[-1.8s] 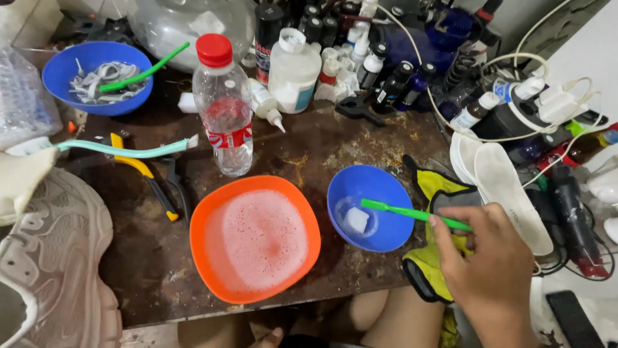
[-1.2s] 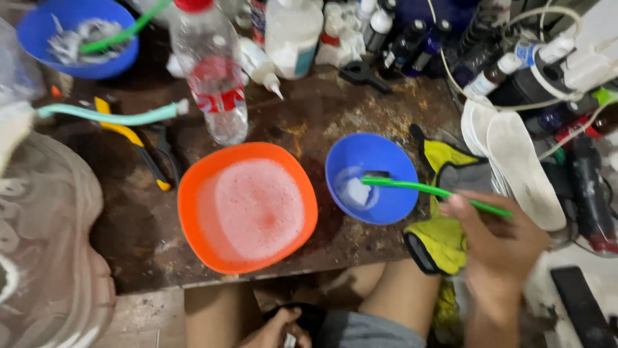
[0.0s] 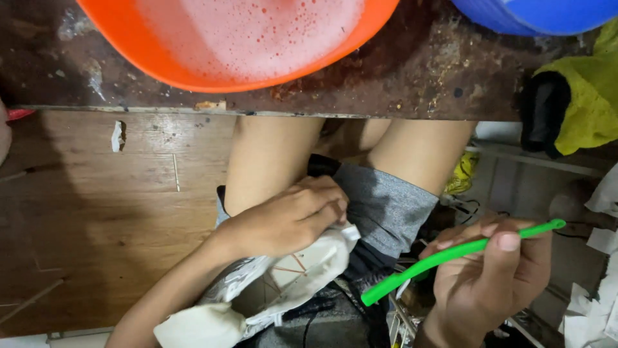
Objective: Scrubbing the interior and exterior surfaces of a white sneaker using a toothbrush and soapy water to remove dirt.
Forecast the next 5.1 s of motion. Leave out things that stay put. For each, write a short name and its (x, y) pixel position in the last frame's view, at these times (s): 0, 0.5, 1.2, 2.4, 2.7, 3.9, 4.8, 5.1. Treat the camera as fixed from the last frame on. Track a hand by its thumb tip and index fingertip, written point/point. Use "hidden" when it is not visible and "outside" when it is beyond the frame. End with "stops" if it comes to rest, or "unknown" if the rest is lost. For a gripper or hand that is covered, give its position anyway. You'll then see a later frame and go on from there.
green toothbrush: (460, 251) (492, 254) (416, 270) (404, 253) (441, 225) (436, 239) (439, 270) (400, 299)
white sneaker: (270, 283) (299, 282) (298, 289) (297, 286) (299, 288) (288, 276) (284, 281) (280, 280)
left hand: (331, 208)/(336, 223) (334, 269)/(361, 268) (332, 254)/(366, 259) (347, 256)/(365, 258) (340, 256)/(363, 261) (350, 257)/(363, 256) (339, 262)/(364, 255) (346, 259)/(358, 257)
right hand: (510, 235)/(499, 229) (538, 242)/(538, 237) (428, 254)/(430, 248) (412, 237)/(417, 229) (443, 209)/(450, 203) (450, 213)/(456, 218) (448, 255)/(435, 270) (399, 304)/(407, 307)

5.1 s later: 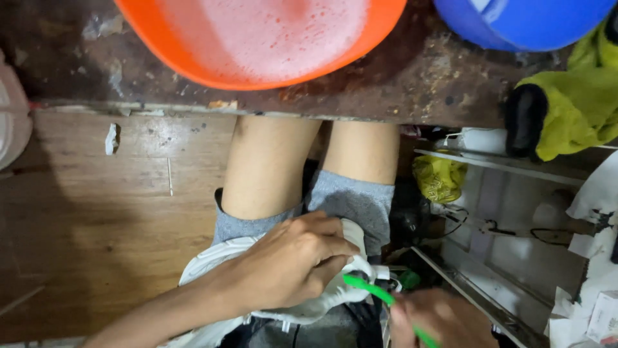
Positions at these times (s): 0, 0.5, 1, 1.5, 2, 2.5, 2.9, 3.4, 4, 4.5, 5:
green toothbrush: (392, 302) (425, 267) (394, 247) (381, 244) (390, 235) (412, 305) (410, 259) (432, 283) (403, 292) (423, 294) (429, 304)
white sneaker: (278, 283) (286, 282) (282, 278) (280, 282) (281, 284) (279, 284) (279, 283) (282, 285) (283, 287) (286, 289) (292, 281)
left hand: (340, 261)/(352, 259) (340, 263)/(354, 259) (328, 267)/(353, 264) (326, 270)/(345, 264) (331, 267)/(342, 264) (338, 263)/(342, 263) (334, 262)/(345, 260) (345, 260)/(351, 256) (344, 265)/(350, 261) (342, 256)/(348, 252) (347, 246)/(354, 239)
right hand: (392, 307)/(399, 309) (432, 263)/(447, 259) (398, 234)/(400, 228) (380, 229)/(383, 219) (399, 221)/(399, 213) (416, 301)/outside (427, 248)/(430, 242) (447, 280)/(431, 291) (410, 283)/(410, 285) (435, 282)/(441, 281) (446, 302)/(443, 304)

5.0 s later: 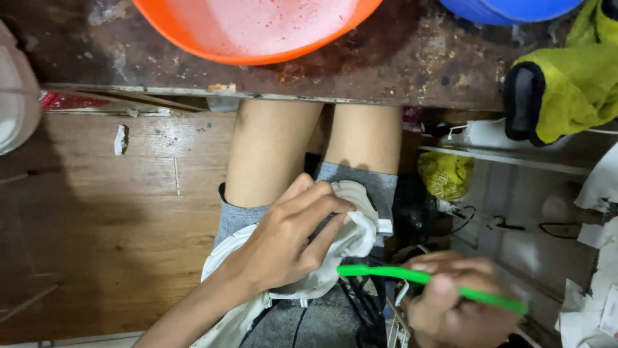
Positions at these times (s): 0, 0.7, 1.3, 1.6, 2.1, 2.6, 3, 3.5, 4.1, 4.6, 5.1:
green toothbrush: (425, 279) (406, 275) (374, 234) (402, 229) (415, 232) (423, 234) (427, 226) (448, 226) (422, 243) (413, 238) (410, 249)
white sneaker: (287, 258) (271, 257) (269, 257) (270, 255) (287, 256) (320, 251) (331, 252) (335, 255) (332, 248) (322, 245) (305, 249)
left hand: (342, 223)/(348, 216) (330, 222)/(338, 219) (329, 222)/(338, 219) (328, 225)/(336, 222) (339, 234)/(353, 227) (355, 230)/(368, 225) (346, 232)/(360, 230) (365, 235)/(377, 230) (366, 236)/(368, 232) (359, 234)/(364, 231) (361, 237)/(366, 237)
right hand: (442, 275)/(439, 278) (395, 283)/(418, 276) (395, 244)/(403, 222) (447, 222)/(423, 222) (462, 197)/(448, 207) (469, 194)/(447, 212) (466, 183)/(445, 197) (480, 186)/(466, 189) (425, 208)/(420, 226) (418, 205)/(414, 219) (431, 222)/(422, 239)

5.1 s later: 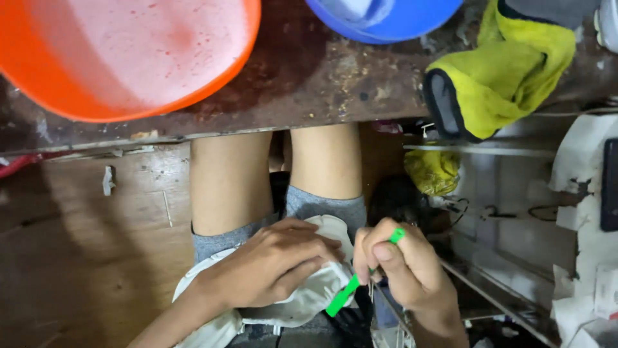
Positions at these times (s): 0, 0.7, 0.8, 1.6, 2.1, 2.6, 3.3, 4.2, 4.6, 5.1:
green toothbrush: (361, 275) (371, 245) (389, 229) (361, 223) (369, 232) (370, 286) (380, 291) (373, 285) (357, 268) (361, 279)
white sneaker: (267, 283) (252, 286) (252, 286) (251, 285) (251, 283) (253, 280) (258, 282) (264, 288) (262, 285) (251, 289)
left hand: (322, 265)/(328, 264) (309, 266)/(315, 266) (305, 267)/(314, 263) (307, 263)/(311, 259) (308, 263)/(308, 263) (310, 258)/(309, 258) (301, 248)/(304, 260) (309, 255)/(314, 255) (308, 248)/(317, 246) (305, 261)/(310, 268)
right hand: (378, 247)/(374, 262) (400, 218)/(391, 229) (425, 202)/(412, 213) (392, 182)/(376, 181) (400, 198)/(391, 204) (385, 324)/(389, 311) (390, 315)/(394, 317) (385, 306)/(372, 294) (352, 277)/(362, 271) (357, 281)/(359, 283)

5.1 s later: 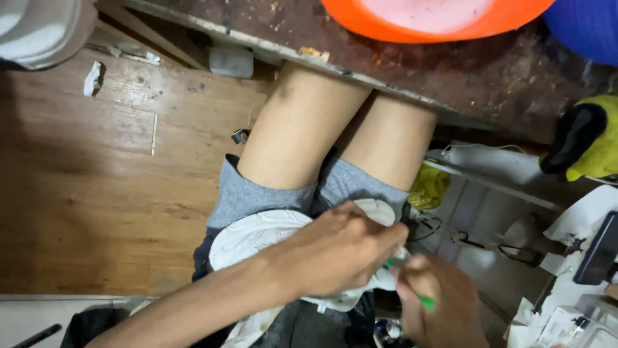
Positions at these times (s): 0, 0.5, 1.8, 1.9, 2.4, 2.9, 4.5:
green toothbrush: (404, 278) (423, 299) (399, 313) (399, 316) (380, 300) (387, 285) (406, 334)
white sneaker: (301, 251) (302, 252) (302, 241) (305, 238) (310, 239) (304, 242) (315, 248)
left hand: (372, 243)/(379, 253) (361, 317)/(366, 290) (323, 305)/(355, 281) (326, 301)/(350, 283) (338, 299)/(346, 290) (330, 293)/(349, 277) (328, 300)/(341, 286)
right hand: (399, 279)/(401, 281) (440, 319)/(423, 304) (400, 324)/(397, 305) outside/(408, 333) outside/(383, 316) (385, 286)/(389, 285) outside

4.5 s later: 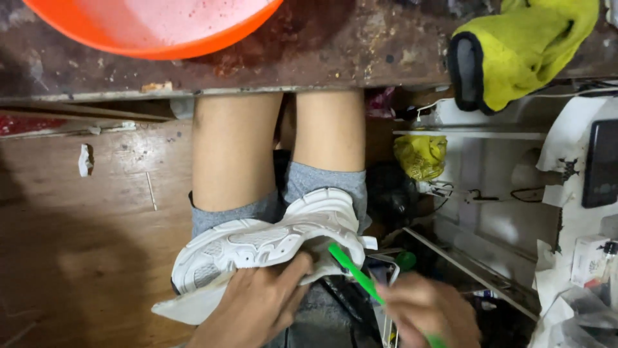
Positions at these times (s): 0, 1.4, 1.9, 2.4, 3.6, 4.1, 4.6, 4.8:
green toothbrush: (378, 295) outside outside (481, 176) (346, 274) (356, 266) (362, 274) (368, 258)
white sneaker: (270, 246) hidden hidden (258, 242) (264, 250) (263, 245) (262, 248) (259, 244)

